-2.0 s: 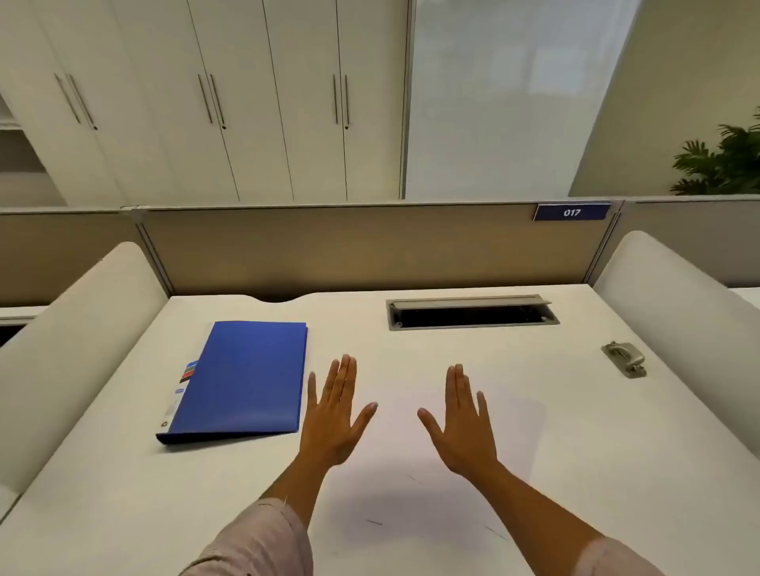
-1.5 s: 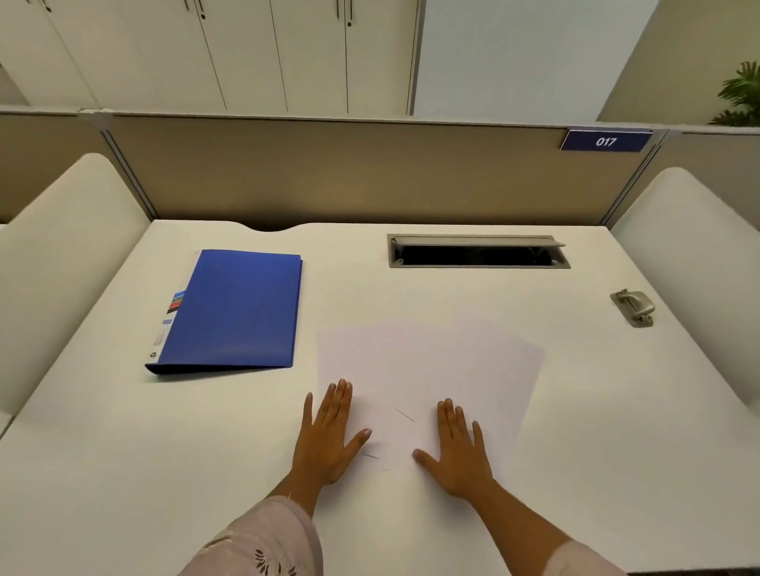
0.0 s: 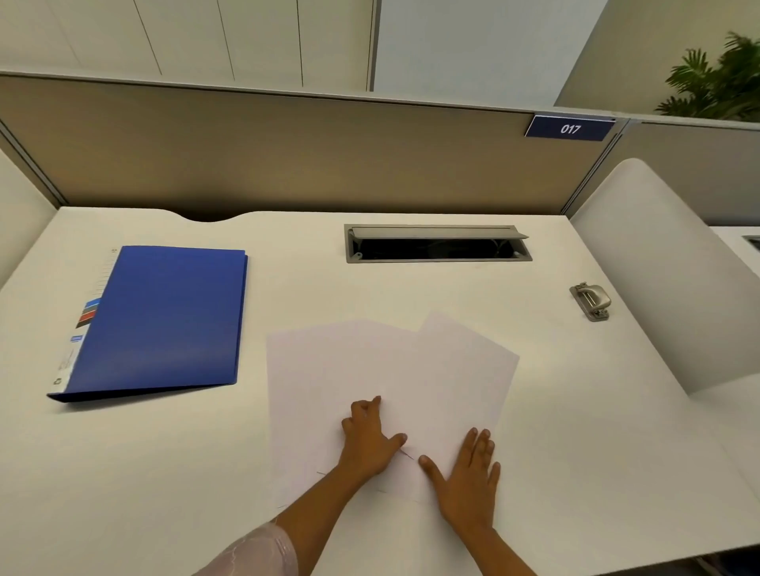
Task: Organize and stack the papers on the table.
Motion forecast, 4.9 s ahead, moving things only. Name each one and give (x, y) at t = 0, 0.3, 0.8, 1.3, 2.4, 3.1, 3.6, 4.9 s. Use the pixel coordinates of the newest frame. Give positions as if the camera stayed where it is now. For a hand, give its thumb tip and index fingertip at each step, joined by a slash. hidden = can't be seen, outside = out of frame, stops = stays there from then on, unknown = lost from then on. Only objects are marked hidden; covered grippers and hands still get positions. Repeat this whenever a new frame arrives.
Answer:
stack of white paper sheets: (398, 398) (403, 396) (388, 380) (363, 403) (358, 404) (356, 411) (347, 408) (332, 382)
left hand: (405, 432)/(376, 395) (400, 420)/(382, 400) (384, 415)/(382, 413) (331, 442)/(311, 423) (310, 434)/(275, 424) (311, 434)/(276, 419) (325, 422)/(297, 405) (319, 397)/(307, 387)
right hand: (433, 453)/(484, 431) (430, 452)/(483, 431) (413, 432)/(428, 391) (368, 485)/(403, 424) (374, 476)/(401, 426) (387, 458)/(434, 418) (355, 460)/(400, 412) (374, 387)/(381, 364)

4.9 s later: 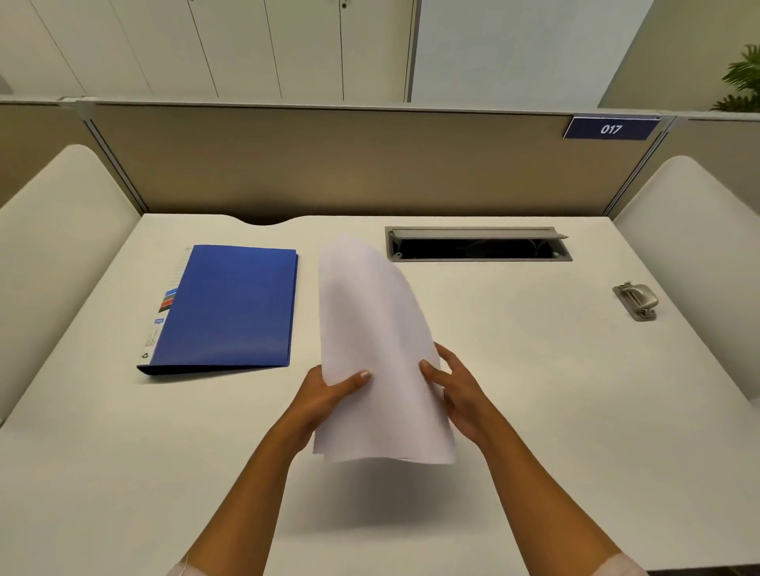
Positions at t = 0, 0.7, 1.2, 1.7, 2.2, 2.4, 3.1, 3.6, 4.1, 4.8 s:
stack of white paper sheets: (380, 356) (410, 306) (417, 330) (420, 339) (418, 345) (417, 349) (406, 387) (404, 388) (402, 378) (402, 378)
left hand: (368, 369)/(356, 363) (376, 320)/(363, 318) (385, 312)/(375, 306) (391, 323)/(378, 314) (388, 340)/(378, 335) (383, 358)/(373, 350) (383, 384)/(357, 366) (378, 386)/(344, 359) (407, 380)/(380, 343) (512, 366)/(480, 334)
right hand: (418, 364)/(423, 347) (455, 331)/(452, 326) (461, 325)/(458, 324) (454, 337)/(450, 335) (449, 353)/(444, 353) (453, 358)/(448, 358) (441, 390)/(450, 374) (447, 390)/(461, 366) (462, 388)/(475, 366) (580, 362)/(598, 341)

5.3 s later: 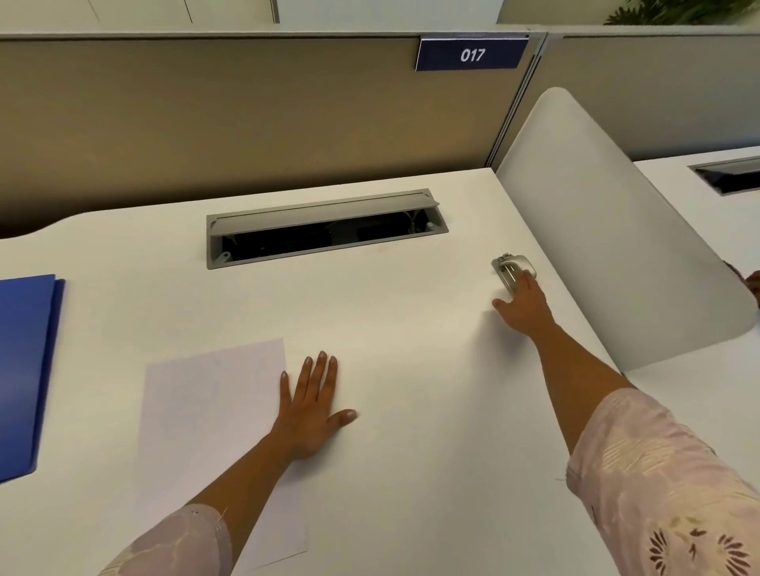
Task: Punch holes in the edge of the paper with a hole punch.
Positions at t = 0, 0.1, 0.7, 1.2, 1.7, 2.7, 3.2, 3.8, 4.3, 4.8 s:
stack of white paper sheets: (217, 439) (217, 439) (217, 439) (217, 439) (226, 456) (242, 455) (228, 476) (211, 482) (220, 484) (232, 491)
metal hole punch: (514, 271) (510, 270) (455, 316) (368, 408) (319, 434) (309, 439) (313, 440) (300, 451) (296, 452) (296, 456)
left hand: (356, 409)/(332, 357) (356, 408)/(333, 356) (353, 406)/(330, 356) (332, 415)/(308, 368) (206, 462)/(129, 465) (223, 474)/(161, 466) (172, 477)/(173, 477) (140, 489)/(143, 482) (155, 490)/(157, 484) (174, 489)/(170, 482)
right hand: (495, 303)/(513, 271) (494, 293)/(512, 266) (458, 311)/(466, 310) (369, 403)/(379, 408) (319, 430)/(333, 433) (324, 446)/(311, 440) (316, 432)/(327, 442) (302, 443)/(312, 444) (297, 449)/(306, 452) (295, 451)/(306, 454)

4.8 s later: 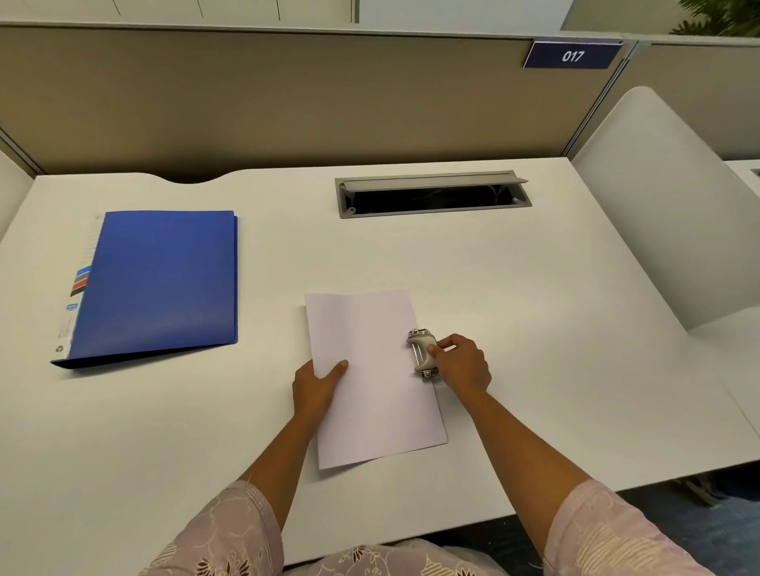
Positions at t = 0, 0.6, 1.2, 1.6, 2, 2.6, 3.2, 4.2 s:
stack of white paper sheets: (374, 375) (374, 375) (372, 377) (372, 375) (374, 375) (373, 376) (369, 369) (319, 302)
left hand: (345, 360)/(333, 361) (339, 362)/(315, 360) (336, 373)/(300, 342) (338, 373)/(302, 342) (337, 374)/(302, 343) (338, 373)/(301, 343) (324, 351)/(317, 350) (266, 318)/(267, 310)
right hand: (430, 345)/(437, 350) (429, 343)/(456, 331) (430, 346)/(473, 334) (431, 346)/(475, 331) (430, 349)/(474, 328) (431, 345)/(468, 335) (433, 344)/(468, 337) (368, 314)/(364, 304)

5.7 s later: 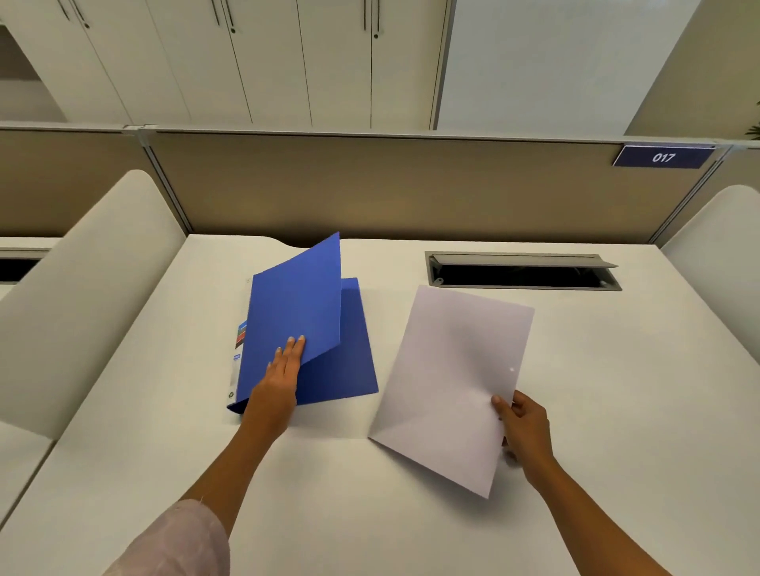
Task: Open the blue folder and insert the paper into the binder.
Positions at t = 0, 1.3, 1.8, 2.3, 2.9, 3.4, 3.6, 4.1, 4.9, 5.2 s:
stack of white paper sheets: (454, 382) (428, 436) (422, 436) stops
blue ring binder: (299, 333) (339, 433) stops
left hand: (297, 395)/(301, 342) (232, 476)/(151, 515) (315, 460)/(304, 440) (359, 404)/(356, 391) (353, 377)/(356, 395) (336, 352)/(360, 398) (336, 355)/(357, 397) (356, 416)/(341, 397) (381, 476)/(339, 452) (380, 477)/(337, 450)
right hand: (497, 396)/(494, 392) (470, 423)/(481, 411) (445, 425)/(437, 401) (364, 408)/(359, 391) (370, 390)/(363, 404) (369, 375)/(367, 404) (368, 378)/(365, 407) (414, 447)/(426, 417) (428, 494)/(482, 466) (429, 439)/(455, 435)

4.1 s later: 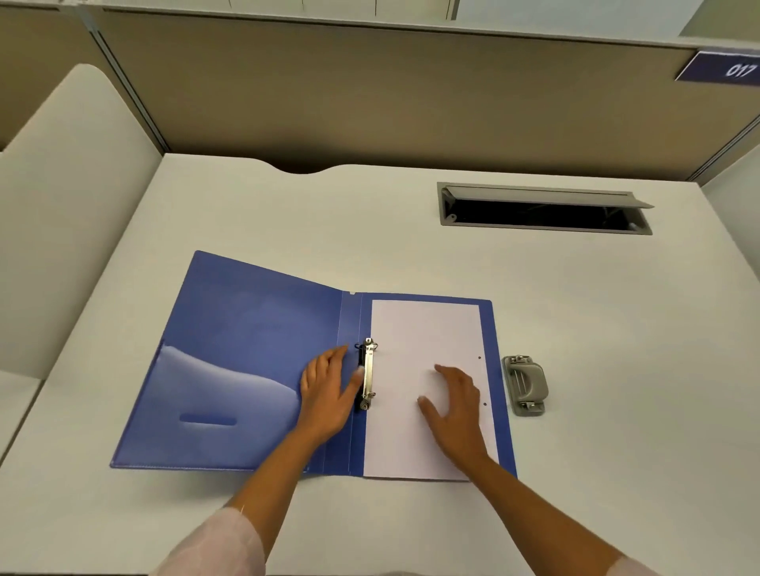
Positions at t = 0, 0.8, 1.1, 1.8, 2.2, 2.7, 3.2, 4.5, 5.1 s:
stack of white paper sheets: (427, 387) (428, 386) (425, 387) (454, 363) (447, 311) (456, 337) (467, 330) (442, 374) (451, 369)
left hand: (362, 367)/(344, 344) (386, 424)/(343, 397) (385, 425)/(340, 395) (397, 390)/(345, 350) (392, 320)/(401, 326) (407, 333)/(407, 341) (491, 359)/(459, 310) (366, 343)/(374, 353) (372, 364)/(354, 376)
right hand: (421, 398)/(435, 367) (433, 443)/(489, 416) (438, 392)/(464, 386) (512, 370)/(511, 354) (510, 343)/(506, 335) (515, 352)/(514, 341) (507, 356)/(503, 351) (487, 360)/(484, 359) (492, 354)/(493, 355)

